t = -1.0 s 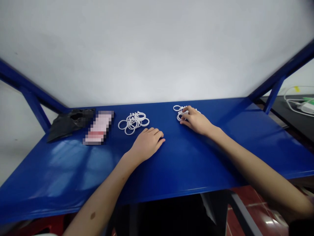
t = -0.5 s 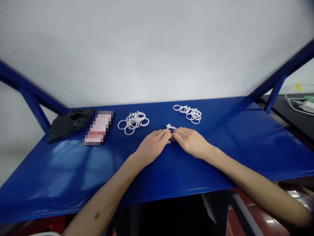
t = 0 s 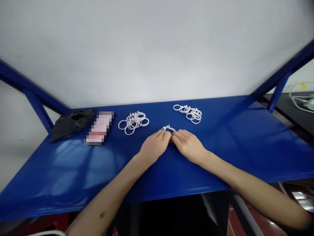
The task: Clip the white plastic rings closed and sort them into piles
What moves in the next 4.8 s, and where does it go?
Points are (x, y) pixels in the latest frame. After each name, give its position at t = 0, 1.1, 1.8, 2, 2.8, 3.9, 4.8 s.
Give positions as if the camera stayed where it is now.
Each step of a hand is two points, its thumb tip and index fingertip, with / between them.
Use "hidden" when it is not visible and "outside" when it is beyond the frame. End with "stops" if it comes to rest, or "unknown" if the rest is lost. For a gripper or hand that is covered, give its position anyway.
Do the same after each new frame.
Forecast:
small stack of white plastic rings: (169, 132) (135, 121) hidden hidden hidden hidden hidden
small stack of white plastic rings: hidden (182, 120) (183, 125) (185, 127) (182, 129) (182, 131) (176, 136)
left hand: (168, 137)/(167, 142) (151, 125)/(147, 127) (169, 138)/(167, 137) (172, 144)/(175, 134) (169, 137)/(170, 138) (165, 126)/(169, 123) (171, 131)/(176, 131)
right hand: (173, 139)/(172, 142) (185, 125)/(183, 123) (185, 130)/(184, 122) (186, 133)/(186, 130) (184, 134)/(184, 135) (185, 135)/(185, 137) (181, 140)/(178, 141)

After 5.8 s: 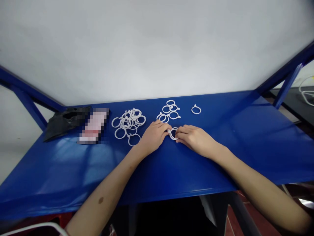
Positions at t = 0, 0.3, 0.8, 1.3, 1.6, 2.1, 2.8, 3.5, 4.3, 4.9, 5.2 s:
small stack of white plastic rings: (174, 134) (174, 132) (174, 131) (175, 132) (173, 133) (174, 131) (168, 127) (140, 127) hidden hidden hidden
left hand: (168, 131)/(171, 131) (167, 130)/(170, 132) (168, 131)/(169, 132) (175, 137)/(172, 142) (172, 137)/(171, 142) (173, 138)/(170, 142) (164, 129)/(167, 128) (141, 125)/(137, 128) (155, 133)/(152, 136) stops
right hand: (176, 139)/(176, 140) (177, 137)/(176, 139) (175, 136)/(176, 139) (175, 137)/(178, 141) (176, 140)/(177, 138) (175, 137)/(177, 138) (172, 137)/(167, 126) (175, 126)/(171, 117) (169, 118)/(168, 120) (164, 118)/(166, 119) (162, 121)/(165, 121)

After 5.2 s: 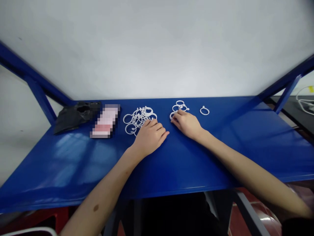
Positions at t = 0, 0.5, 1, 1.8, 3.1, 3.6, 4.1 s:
small stack of white plastic rings: (174, 117) (174, 130) (174, 128) (164, 128) stops
small stack of white plastic rings: hidden hidden hidden (190, 111) (182, 106) (185, 102) (184, 103)
left hand: (168, 132)/(163, 134) (175, 137)/(172, 139) (173, 133)/(172, 137) (166, 129)/(163, 131) (170, 131)/(165, 135) (171, 133)/(167, 135) (171, 134)/(167, 136)
right hand: (172, 120)/(174, 120) (178, 137)/(177, 139) (178, 136)/(176, 138) (189, 114)/(190, 114) (176, 100)/(178, 97) (184, 100)/(187, 99) (182, 107)/(182, 106)

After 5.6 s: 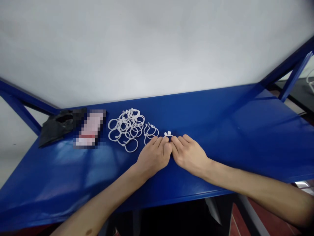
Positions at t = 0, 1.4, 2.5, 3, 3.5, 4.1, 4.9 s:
small stack of white plastic rings: (169, 138) (156, 125) hidden hidden hidden hidden hidden
pile of white plastic rings: (127, 127) (136, 127) (144, 131) (147, 128) (141, 126) stops
white plastic ring: hidden hidden (161, 149) (161, 149) (161, 149) (161, 149) (167, 138)
left hand: (167, 144)/(168, 148) (141, 121)/(136, 111) (156, 134)/(151, 113) (149, 126)/(143, 110) (156, 136)/(159, 130) (144, 131)/(155, 131) (153, 132)/(158, 125)
right hand: (175, 145)/(174, 150) (171, 142)/(167, 128) (148, 145)/(150, 115) (176, 126)/(178, 112) (175, 132)/(176, 118) (174, 131)/(174, 122) (171, 148)/(170, 146)

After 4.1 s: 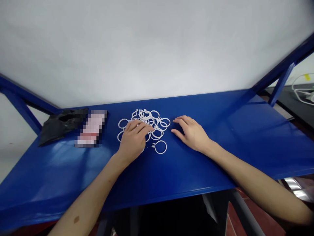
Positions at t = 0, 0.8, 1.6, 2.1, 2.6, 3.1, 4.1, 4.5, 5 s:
white plastic ring: (160, 147) (166, 137) (164, 138) (164, 143) (170, 134) (195, 119) stops
white plastic ring: (165, 123) (165, 123) (165, 123) (165, 123) (165, 123) (165, 123) (169, 127) (166, 133) (162, 139)
left hand: (144, 131)/(155, 131) (153, 131)/(158, 125) (160, 136)/(160, 132) (163, 139)/(161, 139) (160, 138)/(163, 135) (157, 136)/(160, 136) (158, 137)/(162, 137) (156, 133)/(157, 127) (160, 137)/(164, 136)
right hand: (172, 131)/(172, 123) (170, 146)/(169, 144) (171, 141)/(167, 133) (170, 145)/(168, 144) (174, 131)/(172, 130) (191, 114)/(188, 110) (172, 132)/(171, 130) (172, 136)/(171, 136) (169, 143)/(164, 140)

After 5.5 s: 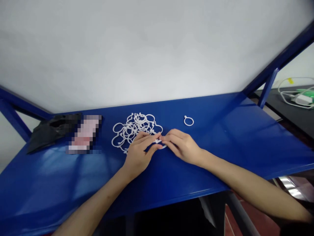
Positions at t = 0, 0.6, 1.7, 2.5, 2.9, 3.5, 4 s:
white plastic ring: (160, 142) (184, 118) stops
white plastic ring: (158, 129) (158, 129) (164, 147) (158, 145) (160, 143) (188, 117) (187, 119)
white plastic ring: (150, 118) (150, 118) (150, 118) (150, 118) (150, 118) (153, 119) (164, 125)
left hand: (160, 143)/(164, 135) (162, 148)/(163, 136) (157, 142)/(162, 135) (158, 143)/(156, 146) (160, 142)/(158, 143) (155, 123)/(157, 121) (161, 125)/(163, 123)
right hand: (166, 142)/(160, 140) (189, 114)/(188, 113) (163, 141)/(162, 141) (164, 147)/(161, 147) (165, 144)/(160, 144) (190, 113)/(189, 114) (178, 121)/(175, 116)

